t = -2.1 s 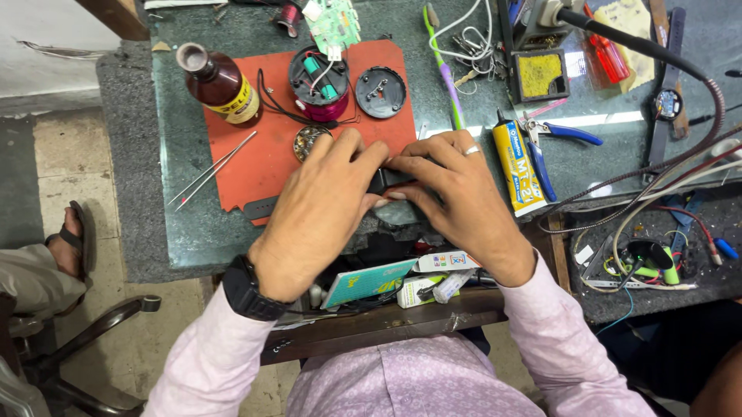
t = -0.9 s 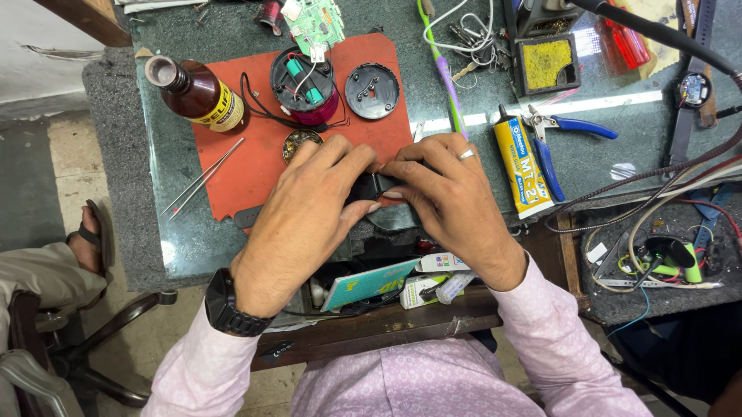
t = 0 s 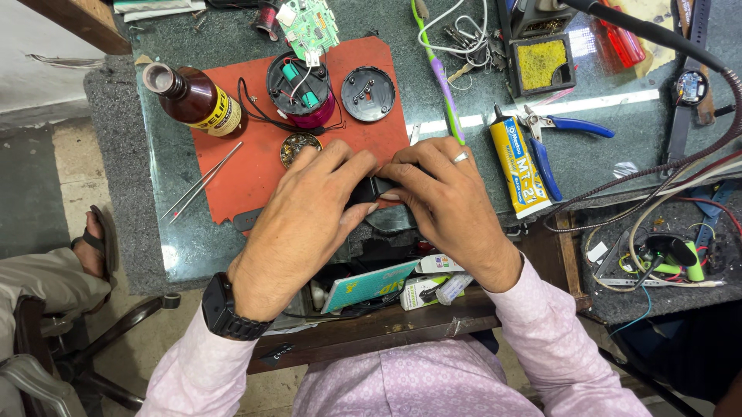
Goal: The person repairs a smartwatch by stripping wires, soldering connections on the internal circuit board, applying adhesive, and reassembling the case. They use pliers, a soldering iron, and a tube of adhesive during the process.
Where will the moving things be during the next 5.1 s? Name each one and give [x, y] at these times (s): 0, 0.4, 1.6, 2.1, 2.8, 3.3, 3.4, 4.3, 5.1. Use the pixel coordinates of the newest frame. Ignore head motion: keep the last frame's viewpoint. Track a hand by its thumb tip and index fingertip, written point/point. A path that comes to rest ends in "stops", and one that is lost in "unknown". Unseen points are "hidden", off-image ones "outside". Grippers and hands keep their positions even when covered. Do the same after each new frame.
black smartwatch with strap: [366, 189] [367, 190] [347, 198] [338, 202] [335, 204] [334, 205] [335, 205] stops
yellow adhesive tube: [519, 166] [519, 166] [532, 141] [398, 189] [387, 194] [384, 197] [385, 197] [385, 193] [392, 193]
left hand: [370, 212]/[371, 162] [372, 211]/[374, 161] [343, 223]/[319, 174] [344, 226]/[320, 178] stops
right hand: [394, 194]/[382, 169] [393, 196]/[380, 168] [522, 162]/[540, 144] [424, 189]/[424, 179] [415, 190]/[407, 178] [413, 192]/[404, 182] [413, 192]/[404, 182] [414, 189]/[404, 181] [424, 188]/[410, 179]

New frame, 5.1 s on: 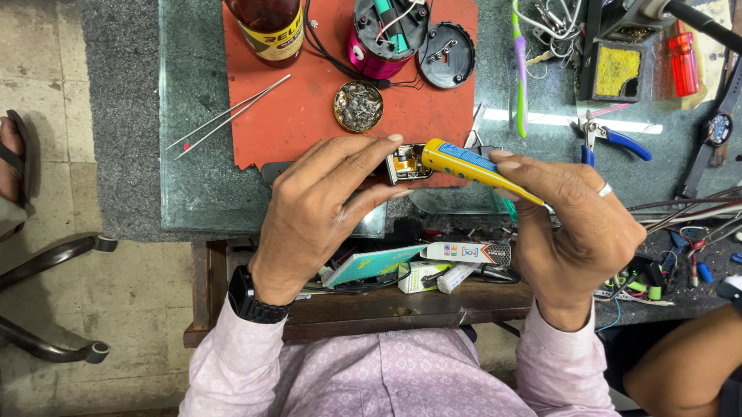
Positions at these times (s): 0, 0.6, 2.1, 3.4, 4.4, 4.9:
black smartwatch with strap: [407, 163] [409, 164] [412, 156] [420, 157] stops
yellow adhesive tube: [478, 169] [483, 176] [491, 180] [472, 186] [477, 191] [477, 196]
left hand: [401, 195]/[393, 136] [399, 195]/[396, 142] [397, 166]/[393, 114] [413, 154]/[398, 102] stops
right hand: [514, 172]/[514, 159] [526, 185]/[518, 171] [520, 180]/[530, 170] [499, 199]/[511, 189] [501, 199]/[513, 191] [505, 201]/[514, 196]

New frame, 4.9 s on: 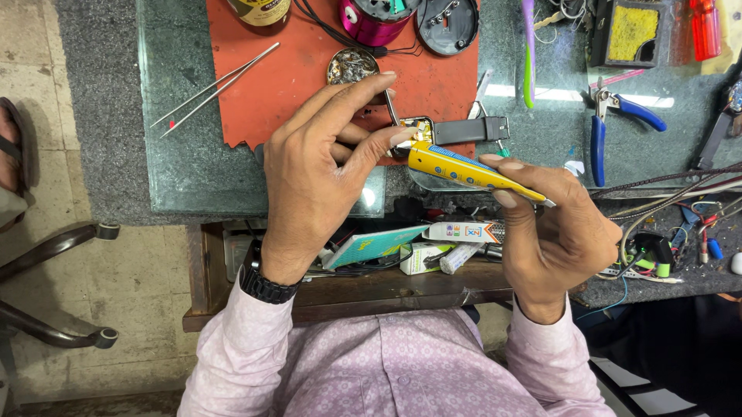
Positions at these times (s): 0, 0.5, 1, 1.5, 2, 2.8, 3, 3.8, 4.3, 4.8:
yellow adhesive tube: [473, 173] [474, 175] [491, 150] [498, 146] [518, 114] [498, 116] [508, 115] [513, 117] [524, 117] [526, 119]
right hand: [502, 178]/[512, 172] [504, 180]/[513, 173] [520, 143]/[522, 127] [527, 133]/[529, 115] [552, 99]/[568, 92] [526, 99]/[546, 94] [537, 99]/[557, 85] [543, 102]/[562, 91] [556, 100]/[570, 100] [557, 101]/[573, 103]

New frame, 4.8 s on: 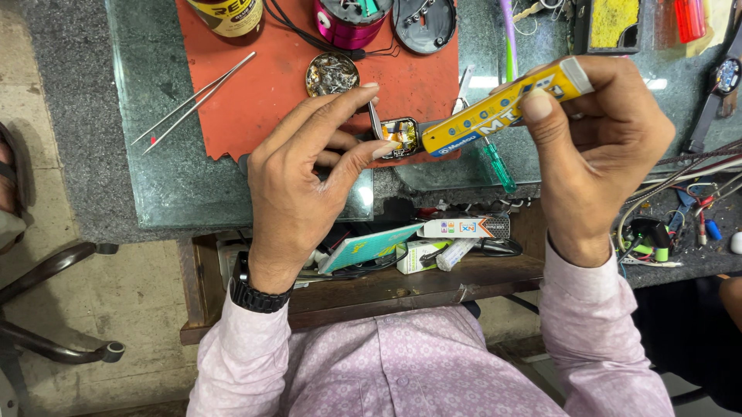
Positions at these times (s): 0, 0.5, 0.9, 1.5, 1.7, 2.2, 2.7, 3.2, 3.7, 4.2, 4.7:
yellow adhesive tube: [502, 109] [509, 106] [511, 101] [516, 94] [514, 93] [517, 101] [516, 102] [614, 120] [650, 110] stops
left hand: [383, 143]/[371, 86] [383, 143]/[371, 86] [384, 144]/[373, 86] [385, 147]/[373, 86] [386, 146]/[373, 86] [389, 145]/[374, 87] [387, 144]/[373, 86] [392, 149]/[375, 85] [414, 159]/[413, 92] [410, 168]/[410, 89] [407, 186]/[404, 100]
right hand: [532, 88]/[551, 88] [539, 84]/[557, 85] [541, 81]/[562, 81] [550, 76]/[565, 78] [547, 75]/[564, 76] [550, 83]/[566, 86] [548, 82]/[564, 85] [646, 80]/[636, 56] [568, 115]/[587, 90] [425, 156]/[427, 119] [420, 157]/[420, 120]

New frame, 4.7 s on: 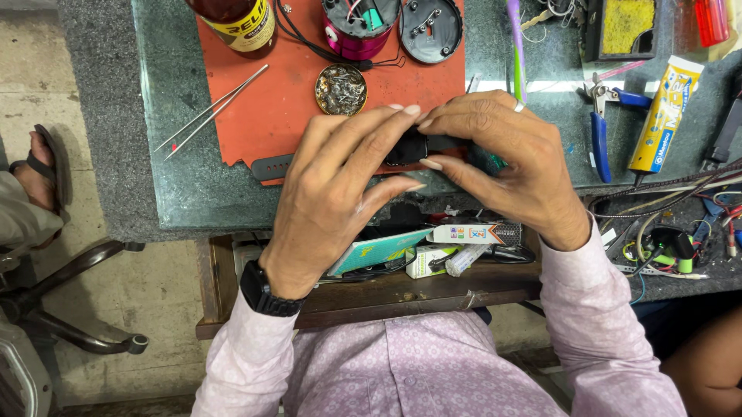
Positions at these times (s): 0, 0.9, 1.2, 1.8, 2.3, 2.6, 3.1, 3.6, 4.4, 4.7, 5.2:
black smartwatch with strap: [407, 147] [403, 143] [402, 143] [406, 145] [406, 145] [402, 145] [409, 151] [411, 160] [409, 161] [429, 154] [443, 192]
left hand: [416, 189]/[412, 105] [396, 199]/[387, 141] [397, 200]/[389, 141] [398, 201]/[386, 146] [398, 200]/[386, 144] [398, 202]/[387, 141] [396, 185]/[378, 128] [397, 176]/[391, 147] [403, 179]/[397, 140] [405, 178]/[400, 152] [439, 226]/[424, 189]
right hand: [429, 161]/[429, 125] [429, 154]/[428, 123] [423, 160]/[420, 125] [426, 166]/[421, 135] [429, 164]/[419, 136] [423, 170]/[420, 142] [420, 161]/[428, 130] [416, 173]/[427, 146] [429, 180]/[458, 147] [430, 246]/[436, 241] [461, 261]/[474, 200]

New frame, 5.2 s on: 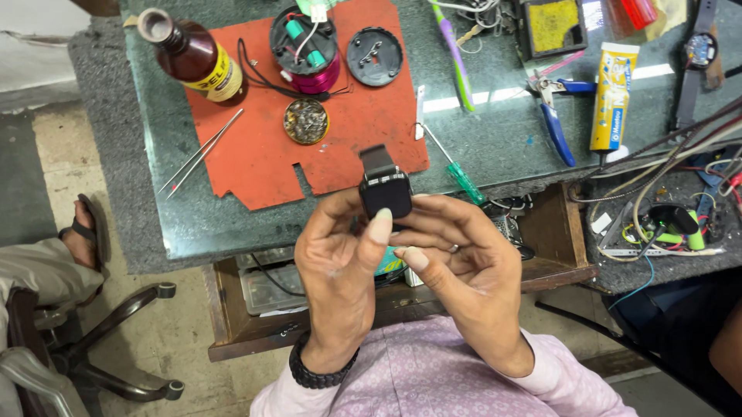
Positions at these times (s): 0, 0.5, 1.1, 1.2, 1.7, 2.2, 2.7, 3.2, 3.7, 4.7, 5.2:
black smartwatch with strap: [386, 195] [414, 236] [395, 288] [398, 282] [367, 269] [364, 269] [422, 270] [394, 263] [345, 245] [388, 264] [338, 199]
red rubber band: hidden hidden hidden hidden hidden hidden hidden [416, 249] [391, 245] [403, 259] [474, 71]
left hand: [385, 224]/[371, 195] [427, 268]/[401, 233] [393, 300]/[388, 260] [391, 293]/[387, 258] [370, 278]/[365, 257] [367, 279]/[362, 258] [417, 283]/[412, 230] [391, 273]/[388, 250] [359, 250]/[351, 230] [393, 272]/[388, 244] [337, 210]/[323, 191]
right hand: [412, 253]/[419, 199] [434, 250]/[466, 204] [415, 293]/[425, 263] [422, 287]/[429, 250] outside outside [507, 238]/[500, 224] [428, 249]/[434, 238] [428, 299]/[414, 268] [426, 274]/[415, 263] [601, 63]/[603, 27]

